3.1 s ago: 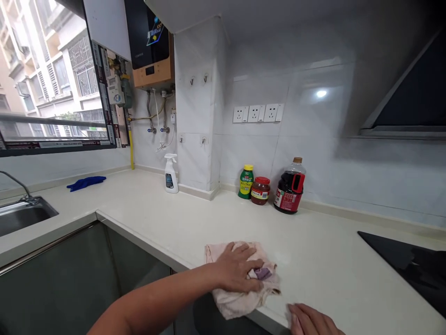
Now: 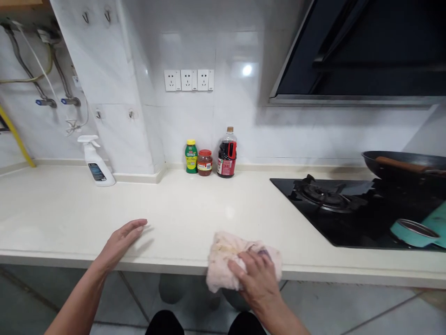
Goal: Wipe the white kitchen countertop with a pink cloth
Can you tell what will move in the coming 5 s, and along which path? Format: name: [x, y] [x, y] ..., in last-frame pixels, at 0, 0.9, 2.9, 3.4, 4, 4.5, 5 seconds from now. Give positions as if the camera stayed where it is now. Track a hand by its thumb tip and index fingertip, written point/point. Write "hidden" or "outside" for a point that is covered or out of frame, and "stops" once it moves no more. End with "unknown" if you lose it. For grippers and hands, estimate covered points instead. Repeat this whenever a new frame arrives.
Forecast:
pink cloth: [240, 262] [178, 257] [282, 221] [309, 262] [312, 252] [280, 215] [197, 203]
right hand: [242, 275]/[229, 263] [168, 261]/[161, 246] [273, 210]/[273, 203] [316, 270]/[316, 257] [319, 241]/[318, 237] [276, 205]/[283, 207] [181, 205]/[189, 193]

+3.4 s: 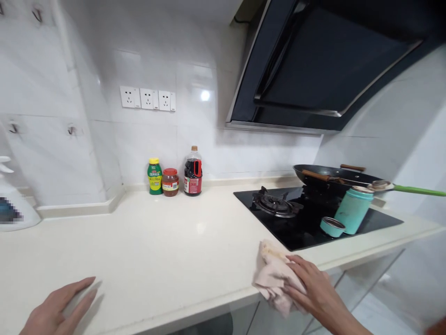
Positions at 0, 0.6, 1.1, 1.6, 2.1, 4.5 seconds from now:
pink cloth: [277, 276] [278, 266] [247, 231] [164, 233] [183, 246] [321, 262]
right hand: [284, 285]/[282, 269] [282, 255]/[280, 249] [242, 222]/[248, 222] [144, 240]/[154, 222] [169, 258]/[169, 242] [317, 274]/[324, 258]

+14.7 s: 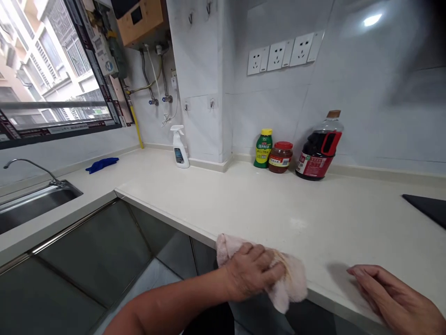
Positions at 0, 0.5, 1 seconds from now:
pink cloth: [265, 270] [169, 221] [176, 216]
left hand: [273, 281]/[279, 267] [175, 230]/[178, 214] [172, 195]/[178, 195]

